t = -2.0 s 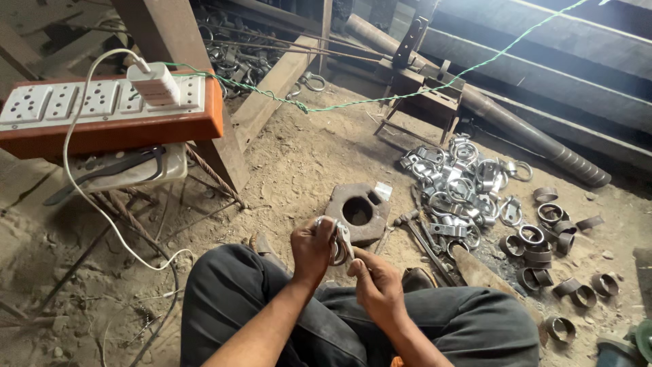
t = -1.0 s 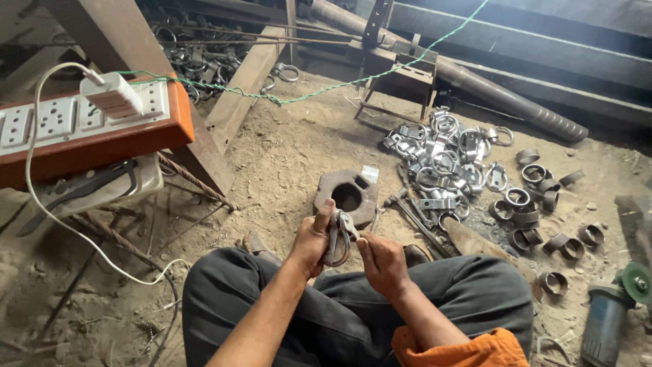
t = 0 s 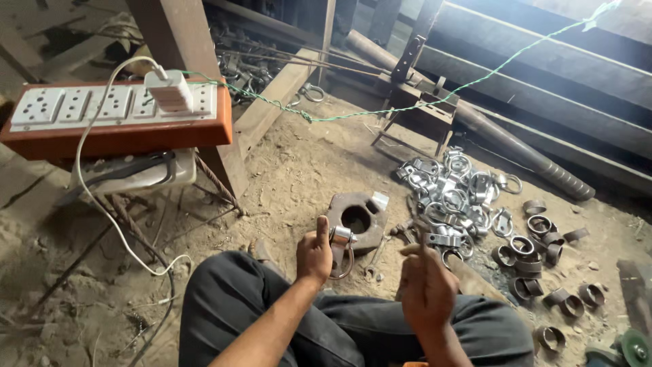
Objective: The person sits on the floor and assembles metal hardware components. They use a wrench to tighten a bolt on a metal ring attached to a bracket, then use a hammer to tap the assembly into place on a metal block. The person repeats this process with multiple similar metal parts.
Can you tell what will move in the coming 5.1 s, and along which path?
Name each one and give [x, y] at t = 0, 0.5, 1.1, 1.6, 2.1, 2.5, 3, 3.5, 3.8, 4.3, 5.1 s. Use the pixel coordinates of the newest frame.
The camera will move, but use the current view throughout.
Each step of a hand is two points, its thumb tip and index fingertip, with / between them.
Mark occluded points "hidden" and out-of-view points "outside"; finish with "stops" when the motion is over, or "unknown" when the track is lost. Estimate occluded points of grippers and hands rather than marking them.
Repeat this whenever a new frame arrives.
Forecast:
small open-ended wrench: [423, 248] [382, 249] [378, 242] [372, 243] [380, 241] [384, 239] [370, 243] [380, 239] [385, 242] [384, 240] [374, 241]
steel ring with bolted bracket: [341, 251] [359, 251] [361, 256] [352, 248] [362, 257] [362, 259] [347, 248] [360, 256] [364, 256] [361, 255] [348, 247]
left hand: [323, 220]/[327, 250] [352, 232]/[365, 241] [362, 263]/[355, 226] [351, 235]/[361, 237] [339, 250]/[361, 242] [351, 259]/[363, 235] [334, 225]/[349, 240] [362, 247]/[367, 233] [351, 265]/[370, 234] [354, 256]/[359, 226] [343, 227]/[351, 243]
right hand: [413, 263]/[399, 260] [381, 261]/[371, 253] [375, 254]/[364, 252] [371, 256]/[361, 251] [376, 253]/[365, 249] [379, 252]/[369, 246] [367, 256]/[358, 257] [377, 252]/[366, 254] [382, 251]/[371, 251] [380, 252]/[369, 246] [371, 254]/[362, 255]

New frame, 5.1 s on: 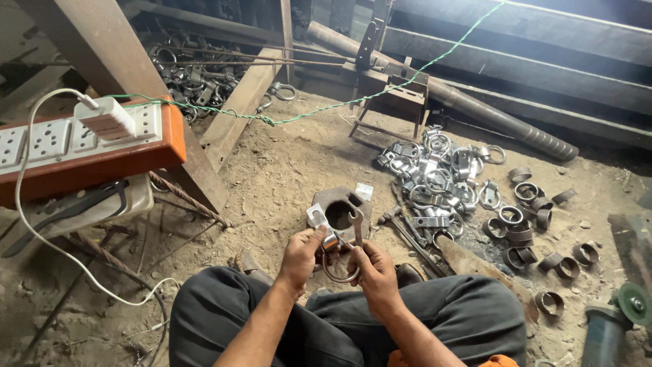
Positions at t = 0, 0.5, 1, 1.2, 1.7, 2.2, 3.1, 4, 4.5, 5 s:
small open-ended wrench: [358, 234] [361, 233] [364, 232] [370, 230] [370, 230] [359, 234] [370, 232] [374, 234] [358, 236] [355, 240]
steel ring with bolted bracket: [332, 245] [335, 243] [337, 238] [345, 248] [347, 249] [332, 242] [346, 248] [352, 253] [332, 245] [333, 262]
left hand: [323, 225]/[335, 240] [329, 230]/[337, 231] [331, 237]/[337, 223] [325, 245]/[341, 232] [337, 257]/[341, 222] [318, 224]/[335, 235] [333, 249]/[341, 219] [346, 260]/[347, 224] [316, 225]/[336, 238] [321, 236]/[334, 231]
right hand: [356, 248]/[347, 250] [359, 247]/[349, 248] [361, 247]/[351, 245] [366, 243]/[355, 246] [367, 242]/[354, 242] [357, 249]/[346, 246] [367, 243]/[356, 245] [372, 244]/[359, 243] [356, 250]/[347, 244] [359, 246]/[349, 251]

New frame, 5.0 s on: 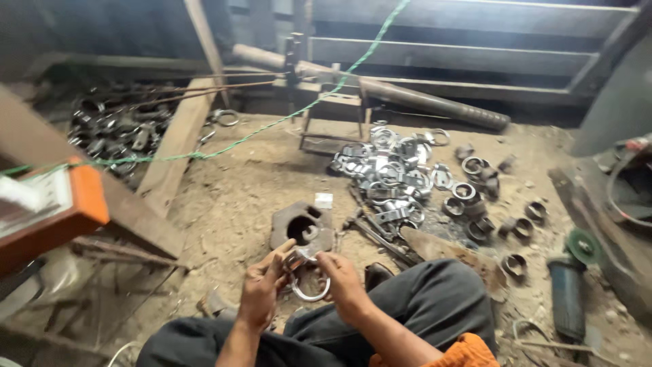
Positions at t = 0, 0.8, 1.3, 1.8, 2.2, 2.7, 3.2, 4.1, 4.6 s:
small open-ended wrench: [316, 250] [320, 251] [351, 219] [349, 219] [350, 221] [346, 222] [344, 222] [302, 242] [299, 252]
steel ring with bolted bracket: [308, 273] [296, 278] [432, 213] stops
steel ring with bolted bracket: hidden [278, 283] [278, 283] [278, 283] [278, 281] [275, 281] [268, 272] [286, 265] [278, 254]
left hand: [279, 256]/[293, 246] [244, 267]/[251, 266] [253, 271]/[260, 270] [269, 257]/[271, 253] [270, 280]/[258, 270] [260, 281]/[254, 270] [265, 267]/[251, 258] [259, 240]/[283, 257] [260, 230]/[274, 249]
right hand: [320, 255]/[312, 262] [318, 273]/[314, 270] [343, 230]/[335, 226] [339, 225]/[334, 223] [342, 224]/[334, 222] [339, 224]/[331, 222] [337, 225]/[328, 224] [293, 263]/[293, 259] [307, 260]/[299, 254]

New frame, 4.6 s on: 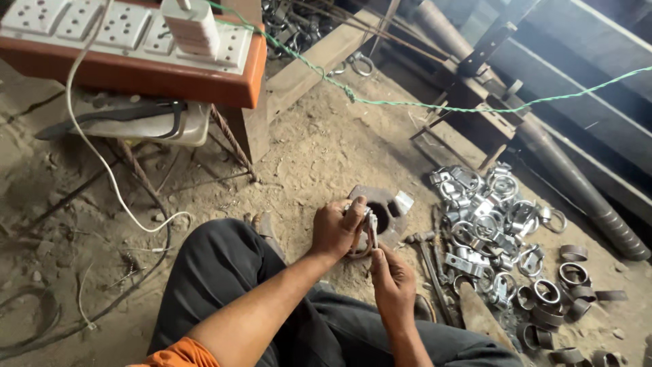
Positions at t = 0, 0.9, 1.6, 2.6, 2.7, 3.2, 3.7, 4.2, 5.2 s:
small open-ended wrench: [374, 241] [396, 249] [368, 249] [376, 253] [376, 252] [372, 252] [369, 253] [363, 250] [398, 245]
steel ring with bolted bracket: [360, 230] [362, 246] [350, 236] [363, 227] [362, 225] [361, 223] [353, 229] [350, 244] [351, 236]
left hand: [362, 198]/[356, 221] [377, 208]/[379, 244] [355, 209]/[345, 232] [384, 224]/[356, 224] [383, 221]/[357, 223] [381, 214]/[353, 221] [373, 219]/[350, 217] [364, 211]/[354, 231] [357, 204]/[347, 230]
right hand: [378, 254]/[371, 242] [404, 249]/[400, 245] [373, 258]/[367, 283] [381, 256]/[380, 284] [380, 256]/[379, 284] [380, 252]/[377, 279] [377, 250]/[373, 279] [368, 253]/[361, 281] [402, 257]/[393, 282]

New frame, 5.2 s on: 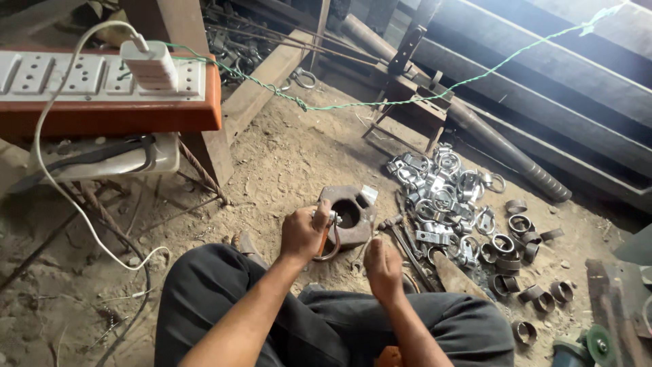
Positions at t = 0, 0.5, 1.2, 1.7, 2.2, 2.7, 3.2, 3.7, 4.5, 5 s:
small open-ended wrench: [370, 232] [348, 248] [341, 243] [336, 240] [345, 244] [355, 247] [337, 246] [347, 242] [338, 250] [344, 243]
steel ring with bolted bracket: [327, 234] [332, 231] [344, 256] [324, 232] [330, 244] [327, 250] [327, 244] [325, 246] [329, 239] [325, 246]
left hand: [327, 203]/[322, 230] [342, 223]/[331, 222] [381, 224]/[393, 244] [326, 208]/[318, 220] [329, 209]/[331, 231] [339, 214]/[339, 246] [327, 214]/[323, 231] [322, 209]/[333, 228] [332, 216]/[322, 223] [324, 209]/[327, 232]
right hand: [376, 242]/[372, 267] [355, 253]/[353, 279] [349, 263]/[345, 268] [345, 246]/[343, 275] [350, 249]/[347, 269] [358, 244]/[360, 250] [342, 248]/[340, 272] [352, 245]/[351, 261] [344, 253]/[342, 280] [347, 247]/[345, 265]

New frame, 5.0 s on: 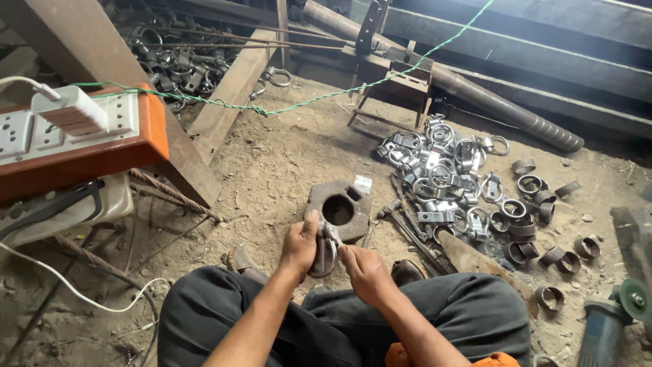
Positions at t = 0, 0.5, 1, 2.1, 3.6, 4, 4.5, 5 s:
small open-ended wrench: [339, 243] [372, 230] [363, 235] [358, 238] [362, 228] [363, 234] [363, 228] [372, 222]
left hand: [313, 212]/[323, 234] [320, 218]/[330, 240] [328, 223]/[332, 237] [326, 222]/[333, 235] [327, 220]/[333, 230] [328, 222]/[332, 232] [327, 220]/[332, 231] [318, 210]/[324, 225]
right hand: [342, 246]/[346, 264] [349, 240]/[348, 238] [344, 243]/[342, 241] [345, 242]/[341, 246] [345, 240]/[341, 236] [345, 246]/[344, 241] [344, 242]/[343, 237] [361, 236]/[363, 230]

